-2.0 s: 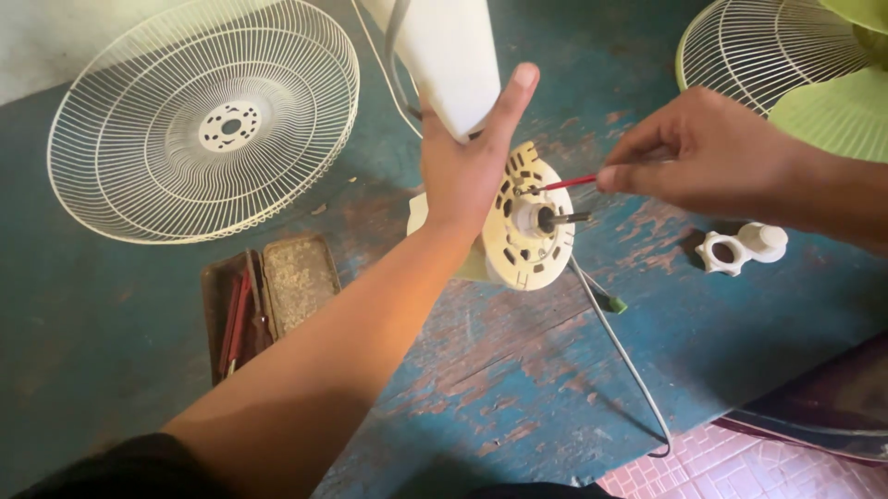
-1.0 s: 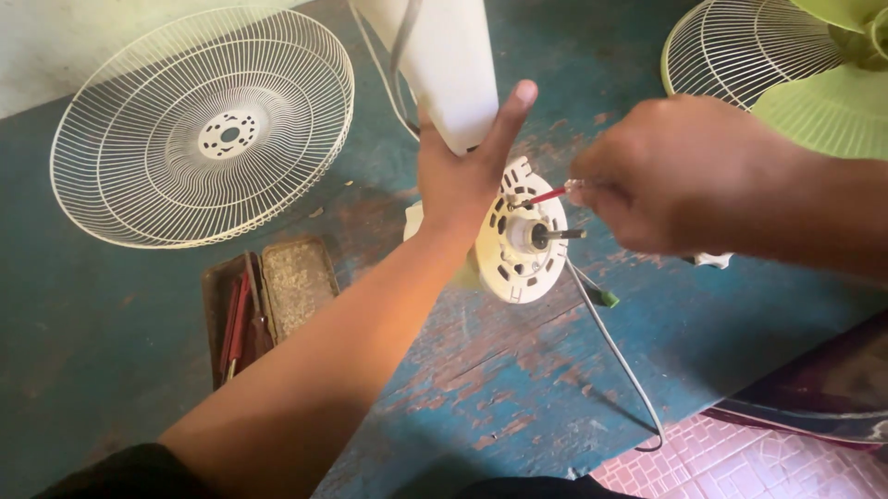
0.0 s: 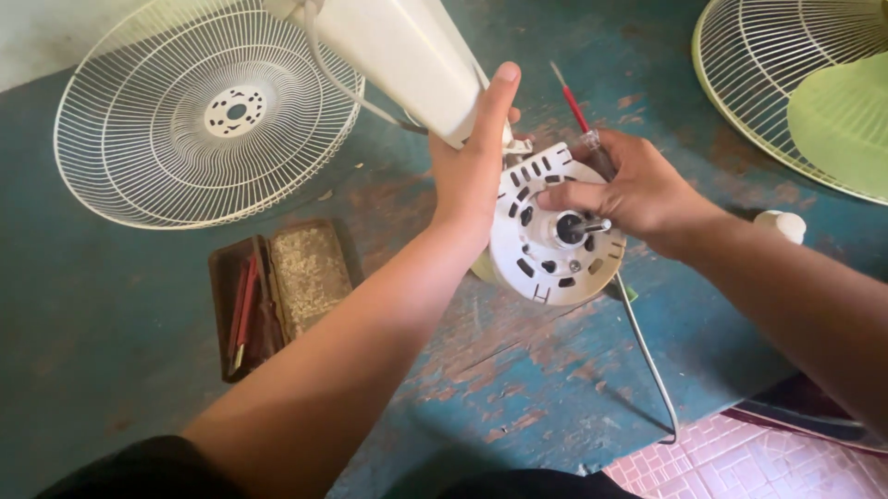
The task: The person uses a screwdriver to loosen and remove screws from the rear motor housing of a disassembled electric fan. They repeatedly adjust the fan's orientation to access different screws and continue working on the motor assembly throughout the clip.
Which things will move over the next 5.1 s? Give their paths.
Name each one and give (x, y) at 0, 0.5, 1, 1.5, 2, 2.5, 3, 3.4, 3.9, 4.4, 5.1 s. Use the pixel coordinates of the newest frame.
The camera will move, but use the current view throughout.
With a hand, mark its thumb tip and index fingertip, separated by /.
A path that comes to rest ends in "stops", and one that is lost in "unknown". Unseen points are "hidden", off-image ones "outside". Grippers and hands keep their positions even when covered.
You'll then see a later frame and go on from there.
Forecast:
white electric fan body with motor: (450, 107) (471, 98) (481, 103) (480, 96) (495, 94) (501, 90) (499, 80) (502, 80) (479, 80) (444, 109) (447, 121)
red screwdriver with clear handle: (588, 136) (589, 134) (595, 138) (607, 141) (601, 122) (605, 120) (612, 114) (598, 107) (690, 91) (668, 162) (642, 211)
left hand: (509, 80)/(505, 101) (526, 87)/(503, 95) (538, 87)/(506, 88) (537, 76)/(505, 76) (555, 77)/(494, 77) (558, 81)/(493, 75) (551, 87)/(493, 70) (556, 84)/(493, 73) (540, 84)/(480, 67) (506, 81)/(491, 96) (503, 92)/(470, 94)
right hand: (543, 202)/(558, 167) (537, 201)/(559, 171) (549, 197)/(570, 166) (564, 196)/(571, 182) (566, 197)/(573, 184) (568, 205)/(577, 190) (572, 197)/(593, 176) (574, 188)/(598, 178) (660, 127)/(666, 157) (659, 166)/(643, 186) (619, 229)/(613, 244)

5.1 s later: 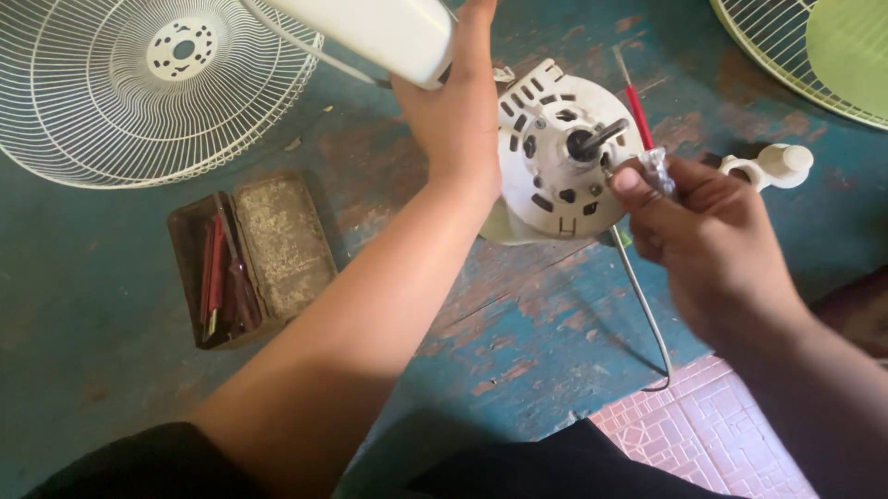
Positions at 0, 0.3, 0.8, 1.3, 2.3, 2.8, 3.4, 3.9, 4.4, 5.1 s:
white electric fan body with motor: (412, 47) (418, 48) (443, 40) (463, 36) (469, 38) (475, 38) (474, 38) (454, 27) (455, 21) (442, 20)
red screwdriver with clear handle: (652, 157) (660, 164) (615, 155) (635, 163) (624, 175) (610, 160) (615, 155) (582, 200) (604, 210) (719, 144)
left hand: (482, 3)/(441, 11) outside/(439, 18) outside outside/(420, 2) outside outside outside outside outside outside
right hand: (624, 180)/(614, 198) (604, 174)/(617, 197) (583, 179)/(571, 191) (590, 175)/(597, 195) (585, 191)/(597, 177) (585, 193)/(604, 173) (583, 188)/(609, 171) (575, 223)/(582, 177) (566, 222)/(580, 182) (743, 192)/(751, 159)

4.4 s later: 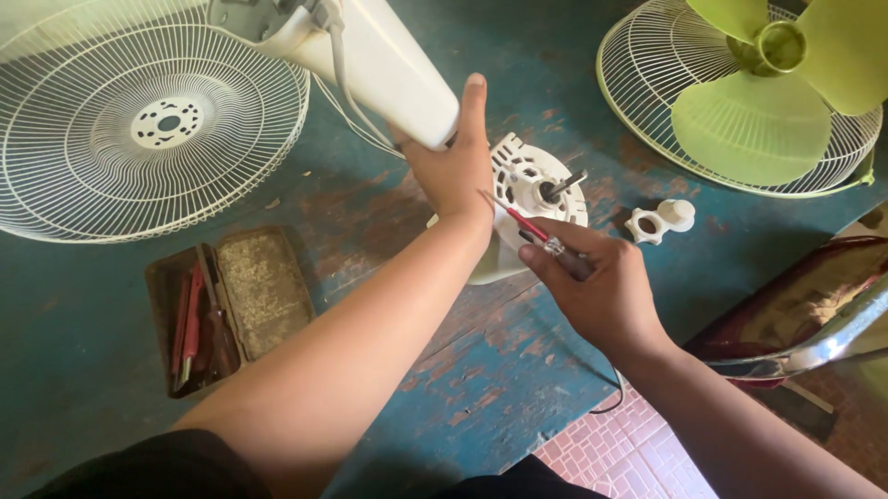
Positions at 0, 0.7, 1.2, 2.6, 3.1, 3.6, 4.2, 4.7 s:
white electric fan body with motor: (427, 115) (417, 114) (426, 113) (437, 107) (469, 98) (471, 105) stops
red screwdriver with clear handle: (549, 243) (617, 193) (591, 204) (579, 208) (576, 227) (604, 233) (598, 237) (589, 234)
left hand: (477, 82)/(394, 98) (467, 85)/(418, 99) (479, 87)/(416, 89) (487, 80)/(407, 83) (522, 78)/(450, 68) (525, 84)/(453, 77) (533, 86)/(468, 81) (529, 90)/(469, 85)
right hand: (524, 253)/(529, 225) (637, 223)/(637, 202) (622, 212)/(610, 191) (618, 206)/(585, 206) (578, 235)/(591, 232) (623, 247)/(623, 225) (613, 253)/(605, 232) (601, 244)/(613, 246)

